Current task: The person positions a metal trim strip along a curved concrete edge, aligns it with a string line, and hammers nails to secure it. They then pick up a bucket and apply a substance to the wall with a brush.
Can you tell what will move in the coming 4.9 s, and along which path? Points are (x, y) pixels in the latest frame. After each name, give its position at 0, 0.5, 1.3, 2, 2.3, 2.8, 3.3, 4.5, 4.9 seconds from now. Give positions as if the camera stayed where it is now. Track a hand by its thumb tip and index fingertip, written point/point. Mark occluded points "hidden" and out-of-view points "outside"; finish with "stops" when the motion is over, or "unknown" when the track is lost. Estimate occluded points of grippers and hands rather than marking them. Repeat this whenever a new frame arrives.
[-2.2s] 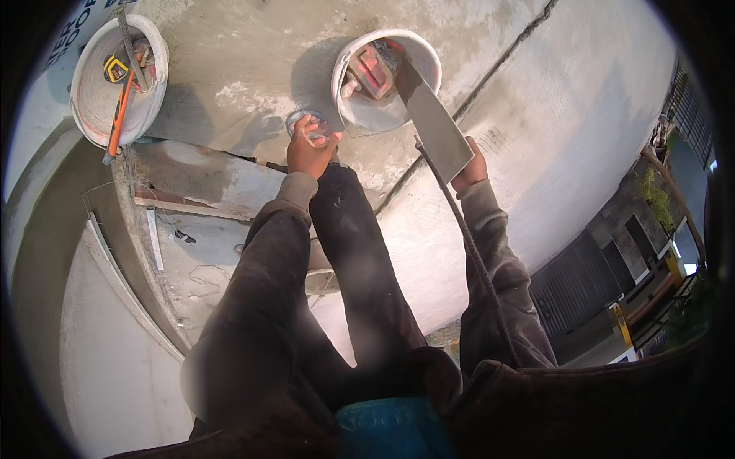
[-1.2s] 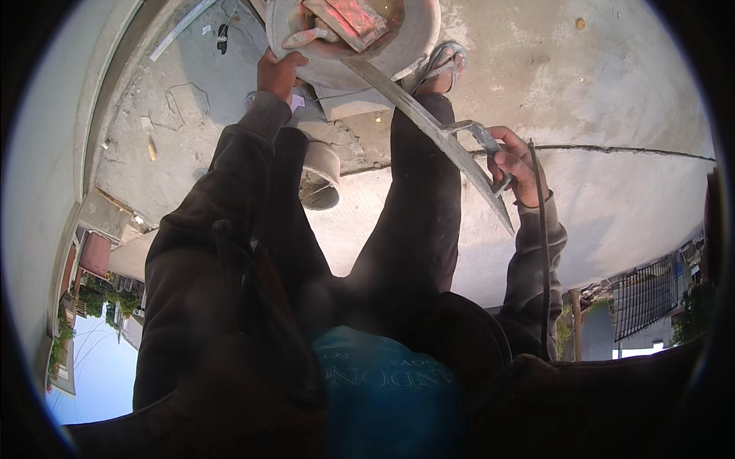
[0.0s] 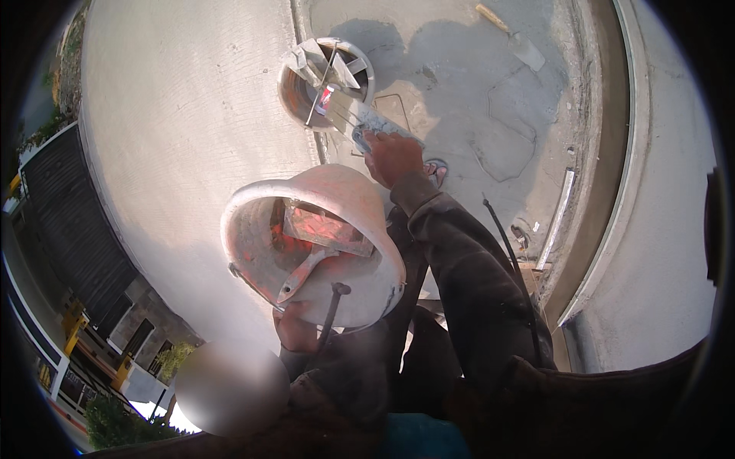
cement-stained bucket with red bottom: (315, 247) (337, 182) hidden hidden hidden hidden hidden hidden hidden
rectangular metal plastering trowel: (362, 120) (298, 57) hidden hidden hidden hidden hidden hidden hidden
paintbrush with worn red and white handle: (305, 270) (310, 217) hidden hidden hidden hidden hidden hidden hidden
left hand: (312, 305)/(308, 284) (313, 250)/(303, 230) unknown
right hand: (373, 159)/(371, 139) (400, 142)/(389, 125) unknown

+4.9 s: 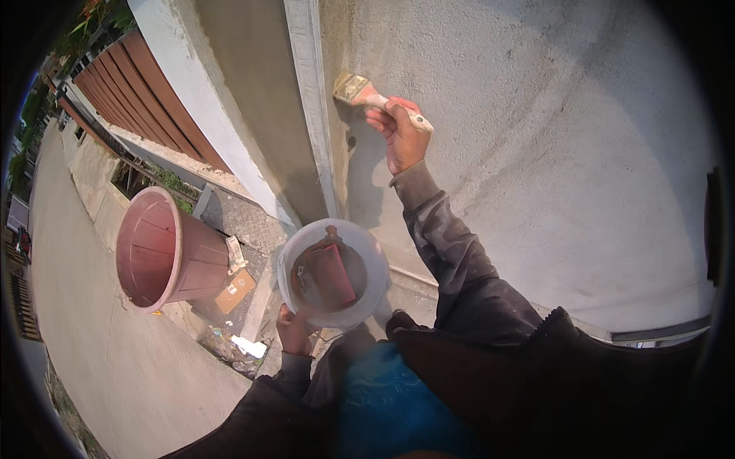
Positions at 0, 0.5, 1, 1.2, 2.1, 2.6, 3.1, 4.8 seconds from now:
cement-stained bucket with red bottom: (333, 274) (354, 260) (359, 249) (357, 255) (337, 276) (338, 282) (338, 282) (343, 323)
paintbrush with worn red and white handle: (377, 101) (378, 243) (391, 183) (381, 75) (376, 102) (388, 109) (381, 132) (379, 178)
left hand: (307, 309)/(303, 301) (339, 301)/(332, 294) (342, 295)/(333, 283) (339, 301)/(331, 290) (321, 320)/(313, 311) (322, 325)/(314, 319) (324, 325)/(317, 319) (346, 361)/(331, 355)
right hand: (392, 104)/(390, 97) (373, 245)/(375, 239) (392, 182)/(390, 179) (392, 72)/(389, 69) (396, 112)/(392, 106) (383, 124)/(386, 115) (394, 151)/(390, 144) (377, 191)/(378, 184)

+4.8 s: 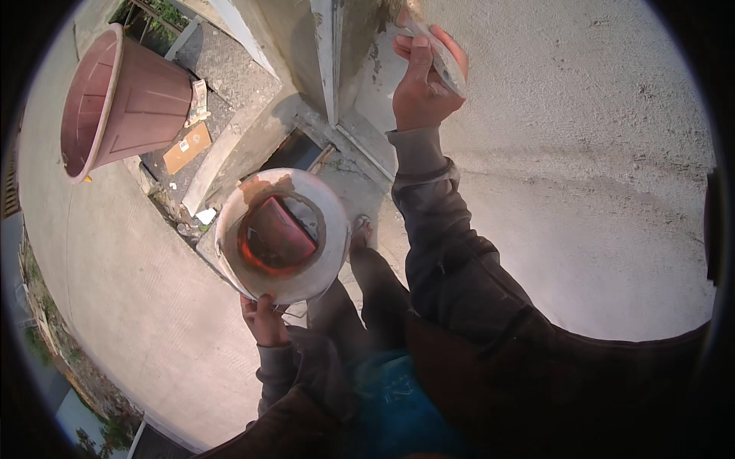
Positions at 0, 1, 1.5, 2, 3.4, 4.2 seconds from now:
cement-stained bucket with red bottom: (283, 235) (274, 199) (300, 169) (276, 191) (314, 175) (294, 198)
paintbrush with worn red and white handle: (425, 44) (385, 129) (359, 152) (407, 85) (338, 168) (366, 126)
left hand: (268, 293)/(253, 276) (248, 246)/(241, 233) (280, 212)/(272, 202) (259, 230)/(250, 218) (297, 209)/(289, 201) (282, 228)/(272, 220)
right hand: (412, 62)/(417, 53) (387, 137)/(385, 133) (369, 151)/(367, 151) (418, 101)/(406, 92) (343, 165)/(344, 163) (373, 128)/(369, 126)

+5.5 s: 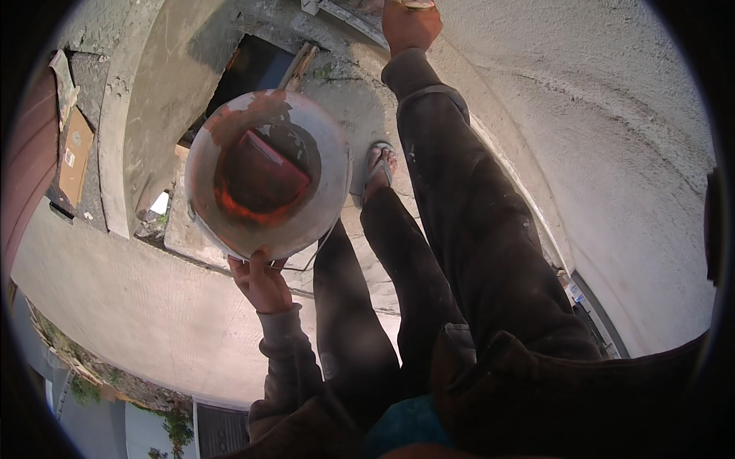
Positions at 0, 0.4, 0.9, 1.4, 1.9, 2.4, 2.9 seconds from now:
cement-stained bucket with red bottom: (266, 176) (270, 168) (271, 170) (270, 173) (265, 163) (260, 159) (264, 153)
paintbrush with worn red and white handle: (411, 3) (457, 65) (435, 28) (462, 52) (495, 118) (505, 151) (498, 147)
left hand: (260, 247)/(239, 232) (259, 240)/(237, 222) (261, 242)/(237, 224) (255, 244)/(234, 223) (247, 228)/(231, 213) (239, 221)/(222, 203) (241, 211)/(225, 194)
right hand: outside (457, 59)/(459, 61) (423, 20)/(430, 15) (445, 47)/(455, 55) (469, 95)/(475, 100) (499, 129)/(498, 129) (498, 136)/(497, 139)

